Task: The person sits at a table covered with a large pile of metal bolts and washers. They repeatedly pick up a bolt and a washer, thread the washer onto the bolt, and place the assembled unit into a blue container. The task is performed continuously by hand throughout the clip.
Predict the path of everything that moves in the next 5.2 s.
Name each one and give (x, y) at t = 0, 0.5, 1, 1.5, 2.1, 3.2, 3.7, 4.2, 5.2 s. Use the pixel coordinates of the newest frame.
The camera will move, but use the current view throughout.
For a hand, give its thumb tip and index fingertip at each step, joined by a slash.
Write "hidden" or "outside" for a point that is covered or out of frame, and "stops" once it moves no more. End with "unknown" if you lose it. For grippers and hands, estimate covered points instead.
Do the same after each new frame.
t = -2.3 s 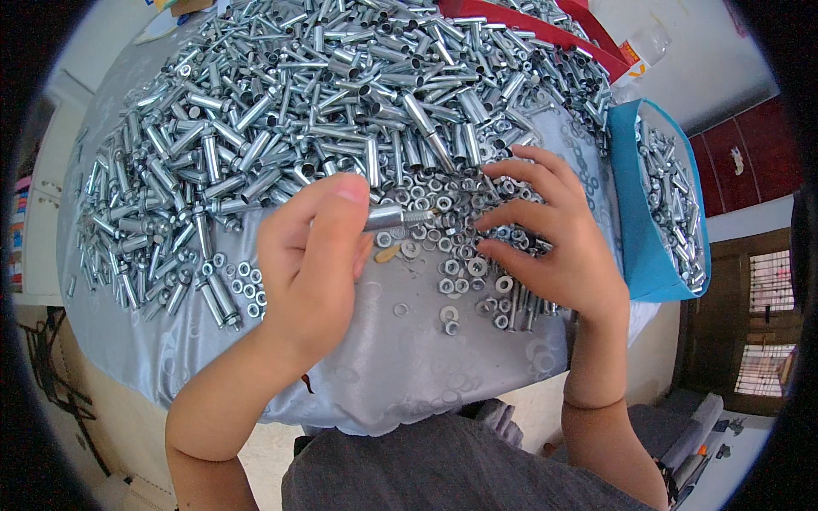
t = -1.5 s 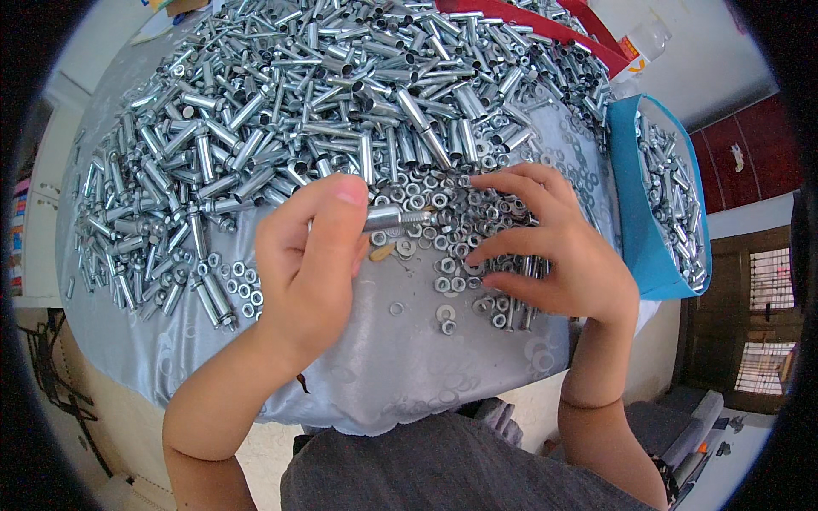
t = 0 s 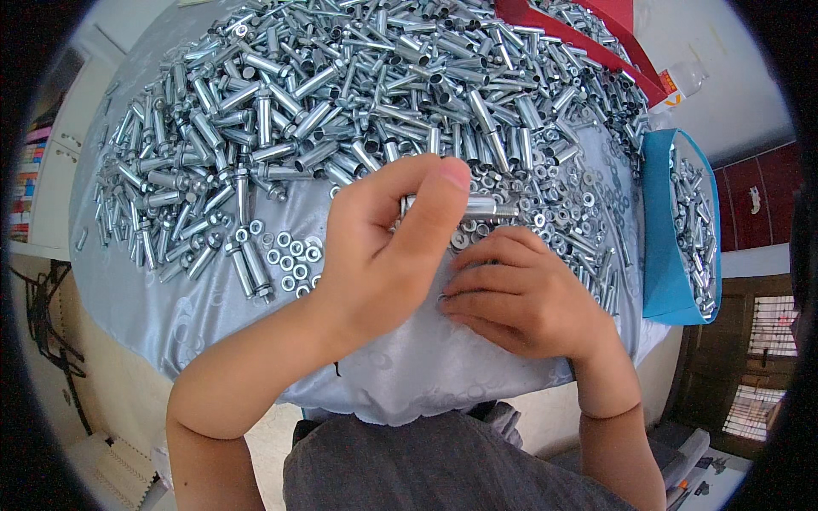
steel expansion bolt with sleeve: (465, 206) (466, 206) (470, 222) (482, 234) (481, 225) (445, 169) (450, 181) (479, 221) (490, 244)
thin flat washer: (444, 301) (446, 303) (479, 275) (518, 239) (505, 223) (468, 167) (473, 182) (501, 223) (512, 248)
small spring washer: (493, 280) (493, 280) (493, 280) (493, 280) (493, 280) (493, 280) (487, 281) (522, 230) (519, 249)
left hand: (456, 178)/(457, 207) (454, 175)/(457, 205) (460, 190)/(453, 231) (476, 209)/(458, 246) (478, 211)/(453, 230) (421, 129)/(409, 201) (431, 141)/(415, 208) (464, 186)/(453, 244) (482, 212)/(480, 245)
right hand: (473, 319)/(462, 304) (465, 315)/(456, 294) (492, 291)/(492, 272) (519, 256)/(526, 226) (518, 255)/(523, 216) (531, 255)/(538, 220) (504, 282)/(505, 269) (525, 243)/(528, 228) (517, 270)/(525, 241)

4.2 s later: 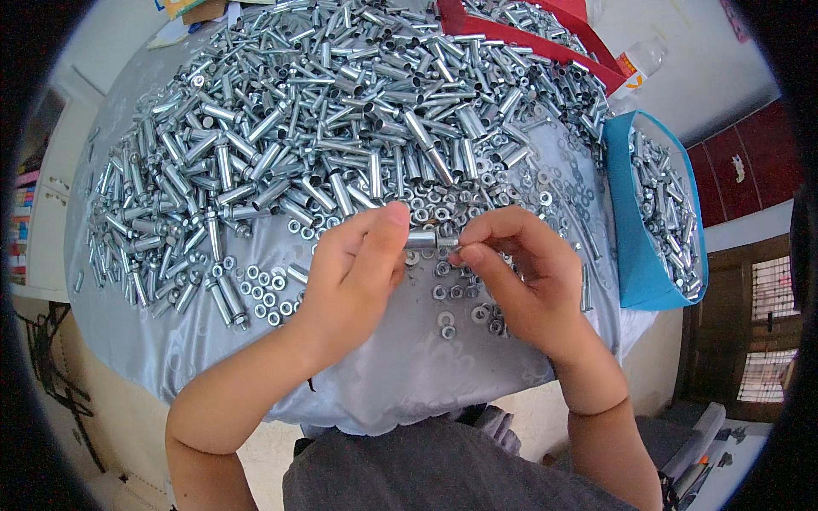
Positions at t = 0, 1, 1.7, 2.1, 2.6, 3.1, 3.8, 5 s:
steel expansion bolt with sleeve: (415, 239) (431, 260) (372, 220) (359, 215) (394, 191) (386, 172) (368, 177) (383, 183)
thin flat washer: (436, 239) (451, 261) hidden hidden hidden hidden hidden hidden
small spring washer: (459, 243) (453, 262) hidden hidden hidden hidden hidden hidden
steel hex nut: (447, 332) (447, 332) (445, 329) (427, 290) (471, 212) (472, 130) (424, 171) (411, 178)
left hand: (395, 209)/(396, 263) (415, 231)/(425, 261) (341, 175)/(362, 243) (331, 179)/(356, 235) (372, 166)/(367, 221) (369, 156)/(373, 205) (351, 158)/(349, 207) (365, 160)/(364, 205)
right hand: (468, 254)/(468, 239) (461, 281)/(462, 253) (460, 335)/(450, 320) (444, 303)/(434, 282) (475, 236)/(474, 205) (491, 143)/(475, 122) (438, 186)/(425, 151) (421, 194)/(412, 175)

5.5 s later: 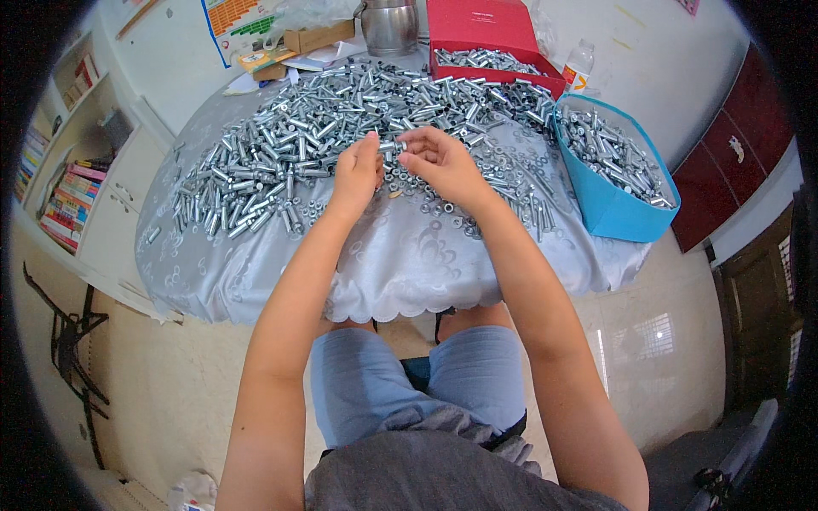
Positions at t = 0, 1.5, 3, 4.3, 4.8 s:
steel expansion bolt with sleeve: (386, 147) (394, 161) (398, 161) (393, 164) (408, 161)
steel hex nut: (401, 147) (407, 160) (407, 162) (403, 164) hidden
left hand: (373, 132)/(375, 161) (379, 142)/(385, 172) (381, 147)/(390, 174) (382, 147)/(387, 176) (398, 157)/(396, 177)
right hand: (404, 153)/(402, 143) (405, 167)/(404, 162) (403, 173)/(397, 157) (404, 168)/(401, 167) (415, 148)/(422, 183)

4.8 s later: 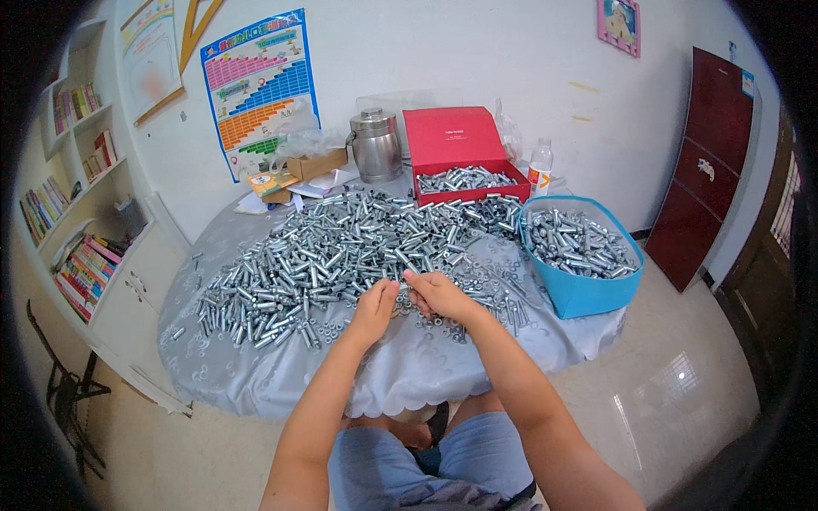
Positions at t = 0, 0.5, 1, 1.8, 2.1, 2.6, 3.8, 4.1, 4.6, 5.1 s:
steel expansion bolt with sleeve: (401, 285) (395, 288) (442, 251) (451, 242) (460, 247) (456, 249) hidden hidden hidden hidden
left hand: (393, 283)/(393, 298) (395, 293)/(389, 285) (405, 299)/(403, 289) (353, 261)/(349, 261) (382, 284)/(376, 271) (374, 291)/(371, 276) (379, 284)/(377, 270) (380, 284)/(378, 271) (379, 282)/(376, 269) (390, 282)/(385, 270)
right hand: (405, 275)/(414, 302) (405, 279)/(416, 298) (441, 243)/(440, 260) (454, 236)/(452, 251) (462, 237)/(459, 245) (456, 243)/(457, 243) (467, 265)/(490, 257) (467, 266)/(493, 258) (461, 263)/(498, 257) (467, 231)/(495, 226)

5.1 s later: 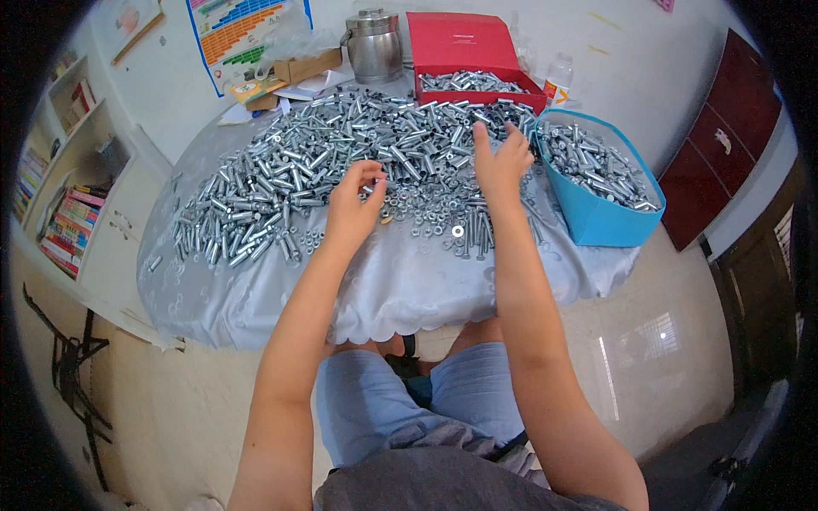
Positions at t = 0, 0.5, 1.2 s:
steel sleeve tube: (368, 189) (359, 178) (342, 177)
left hand: (384, 184)/(378, 170) (379, 173)/(373, 167) (360, 163)/(354, 162)
right hand: (476, 132)/(508, 131) (437, 137)/(398, 152) (384, 227)/(385, 215)

